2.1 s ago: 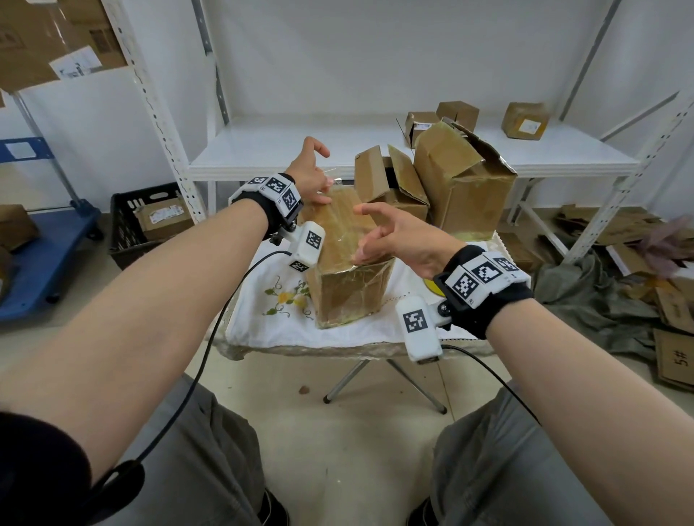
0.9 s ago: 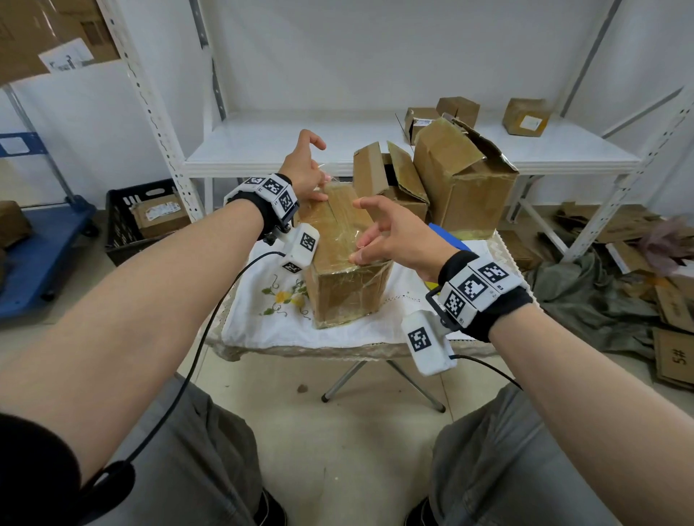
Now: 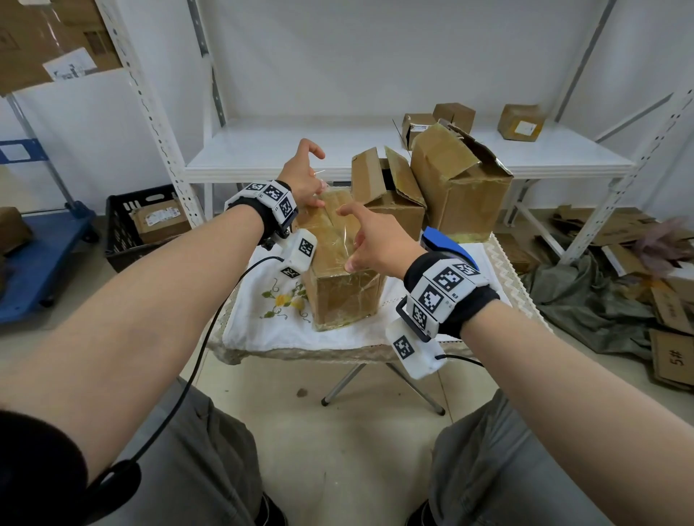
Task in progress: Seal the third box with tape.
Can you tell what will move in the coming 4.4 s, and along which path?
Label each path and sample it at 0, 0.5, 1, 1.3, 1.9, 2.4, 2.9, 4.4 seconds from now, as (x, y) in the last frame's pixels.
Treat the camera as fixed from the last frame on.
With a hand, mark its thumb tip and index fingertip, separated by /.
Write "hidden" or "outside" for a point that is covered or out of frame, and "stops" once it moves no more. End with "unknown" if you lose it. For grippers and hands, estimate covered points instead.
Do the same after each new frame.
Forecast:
left hand: (320, 186)/(321, 158) (321, 173)/(320, 147) (330, 172)/(322, 142) (333, 180)/(328, 154) (328, 189)/(321, 166) (320, 193)/(320, 182) (324, 192)/(324, 193) (325, 193)/(325, 188)
right hand: (345, 271)/(339, 212) (347, 268)/(341, 212) (341, 267)/(341, 233) (336, 269)/(334, 227) (340, 237)/(343, 214) (337, 238)/(331, 211) (333, 242)/(331, 214) (335, 245)/(322, 188)

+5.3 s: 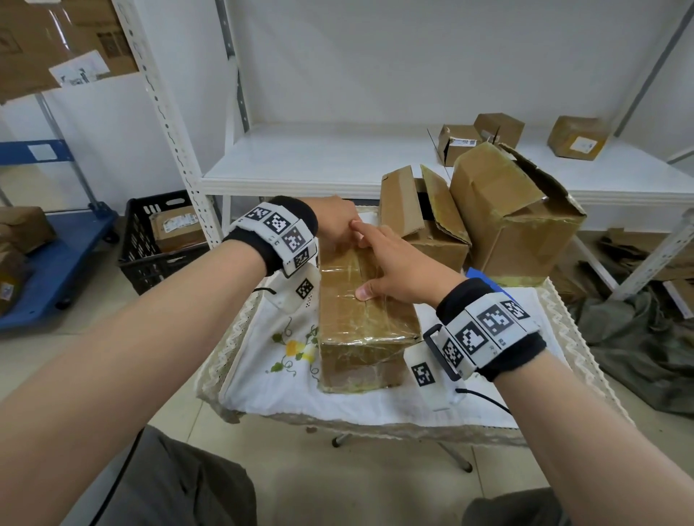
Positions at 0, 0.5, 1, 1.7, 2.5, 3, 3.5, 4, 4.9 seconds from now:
taped cardboard box: (363, 316) (363, 316) (363, 316) (363, 316) (363, 316) (364, 312) (378, 308) (369, 284) (347, 296)
blue tape dispenser with yellowish roll: (485, 283) (485, 283) (485, 283) (485, 283) (485, 283) (485, 283) (485, 283) (485, 283) (487, 325)
left hand: (352, 235)/(346, 244) (354, 239)/(349, 245) (356, 254)/(361, 227) (357, 294)/(360, 256) (358, 280)/(370, 229) (356, 276)/(339, 209) (344, 258)/(341, 291) (334, 298)/(346, 223) (353, 231)/(352, 224)
right hand: (357, 296)/(354, 221) (369, 351)/(354, 227) (369, 353)/(359, 228) (363, 354)/(359, 231) (365, 345)/(362, 228) (370, 307)/(403, 220) (410, 256)/(384, 286) (433, 214)/(383, 253) (507, 321)/(523, 302)

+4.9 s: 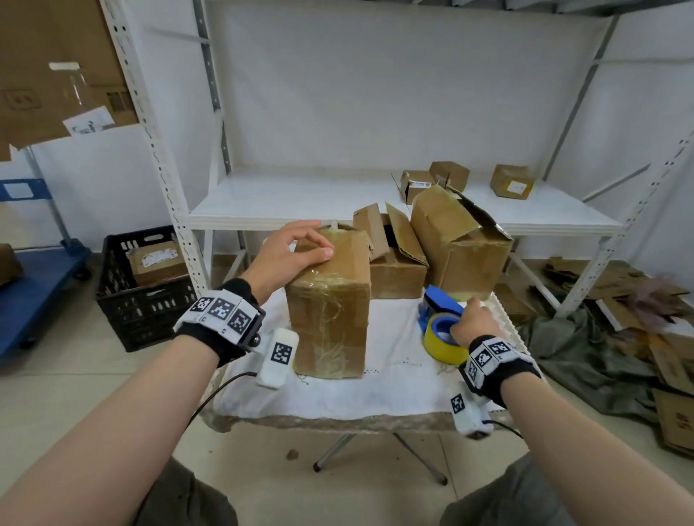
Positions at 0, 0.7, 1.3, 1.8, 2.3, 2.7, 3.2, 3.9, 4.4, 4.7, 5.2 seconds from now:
blue tape dispenser with yellowish roll: (442, 326) (437, 275) (417, 235) (416, 239) (419, 242) (421, 244) (427, 251) (440, 264) (442, 272) (441, 268) (446, 288)
left hand: (333, 251)/(332, 246) (351, 241)/(347, 244) (375, 219)/(375, 212) (398, 245)/(396, 202) (386, 237)/(385, 208) (378, 230)/(368, 213) (373, 223)/(362, 199) (376, 222)/(364, 195) (380, 193)/(370, 164) (408, 216)/(422, 188) (423, 211)/(435, 184)
right hand: (460, 326)/(472, 311) (437, 294)/(445, 269) (439, 265)/(438, 208) (428, 269)/(435, 218) (428, 267)/(438, 218) (429, 272)/(439, 222) (405, 276)/(440, 228) (426, 290)/(451, 245) (425, 294)/(451, 252) (431, 293)/(456, 254) (428, 279)/(452, 266)

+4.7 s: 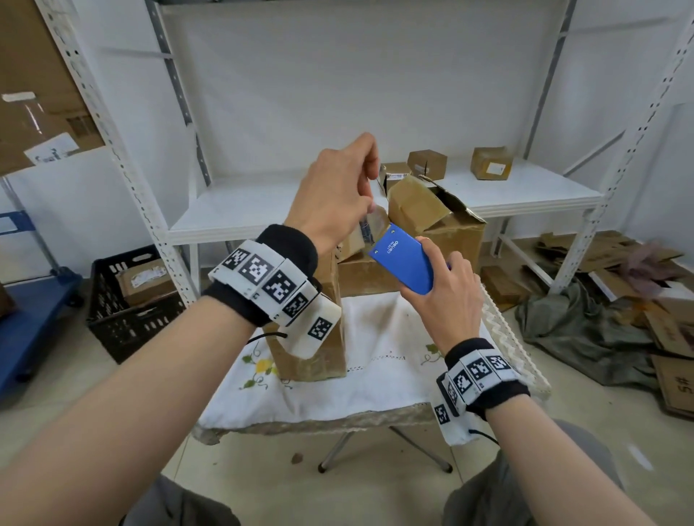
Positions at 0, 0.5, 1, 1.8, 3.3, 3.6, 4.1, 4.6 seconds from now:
blue tape dispenser with yellowish roll: (402, 259) (413, 278) (409, 325) (396, 329) stops
left hand: (363, 210)/(371, 180) (375, 204)/(380, 175) (361, 220)/(344, 187) (295, 250)/(272, 219) (263, 293)/(241, 262) (263, 290)/(239, 260) (261, 294)/(237, 260) (269, 290)/(251, 266)
right hand: (403, 285)/(424, 243) (400, 271)/(425, 255) (413, 312)/(415, 311) (350, 258)/(356, 229) (321, 289)/(330, 243) (319, 290)/(326, 246) (319, 286)/(323, 248) (328, 281)/(327, 249)

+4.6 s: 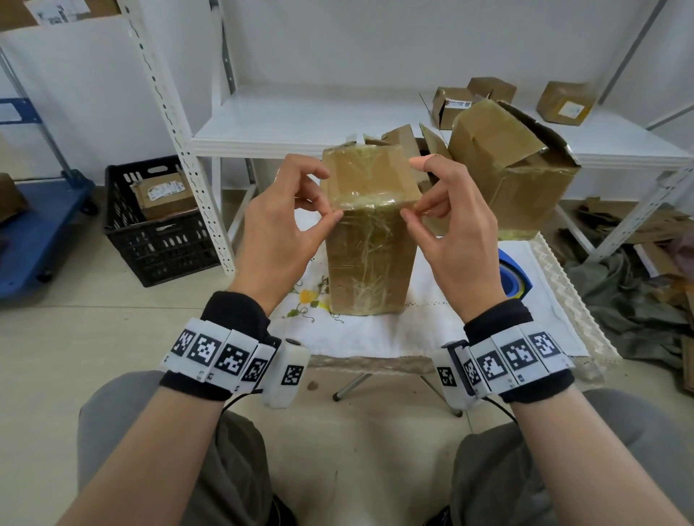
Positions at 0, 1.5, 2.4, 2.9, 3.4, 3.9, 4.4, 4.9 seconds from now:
left hand: (338, 211)/(322, 178) (381, 212)/(363, 203) (371, 205)/(345, 176) (360, 206)/(337, 194) (350, 205)/(332, 208) stops
right hand: (410, 209)/(419, 166) (389, 211)/(415, 146) (397, 206)/(419, 146) (410, 207)/(434, 151) (422, 200)/(436, 161) (417, 208)/(425, 151) (386, 198)/(398, 153) (365, 205)/(365, 167)

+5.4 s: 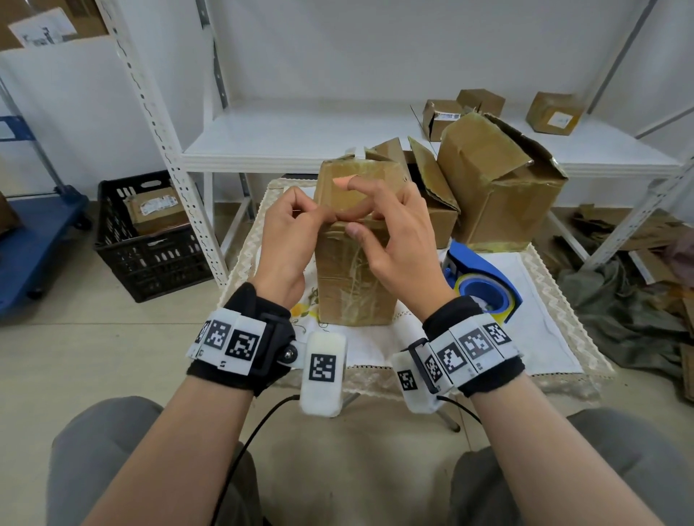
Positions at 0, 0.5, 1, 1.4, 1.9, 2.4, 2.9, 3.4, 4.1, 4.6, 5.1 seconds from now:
taped cardboard box: (359, 243) (359, 243) (359, 243) (359, 243) (359, 243) (359, 243) (359, 243) (359, 243) (359, 243) (361, 241) (352, 229)
left hand: (333, 213)/(317, 217) (325, 211)/(313, 218) (325, 220)/(314, 219) (331, 215)/(332, 211) (326, 212)/(331, 215) (359, 231)/(361, 208) (383, 235)/(371, 222) (378, 234)/(370, 215) (349, 216)/(342, 225) (409, 236)/(386, 230) (373, 202)/(353, 205)
right hand: (352, 222)/(348, 181) (344, 221)/(346, 179) (342, 223)/(348, 179) (346, 222)/(351, 183) (349, 221)/(354, 185) (387, 233)/(397, 198) (392, 228)/(415, 195) (401, 223)/(414, 206) (405, 222)/(423, 206) (406, 229)/(420, 206) (413, 245)/(416, 242)

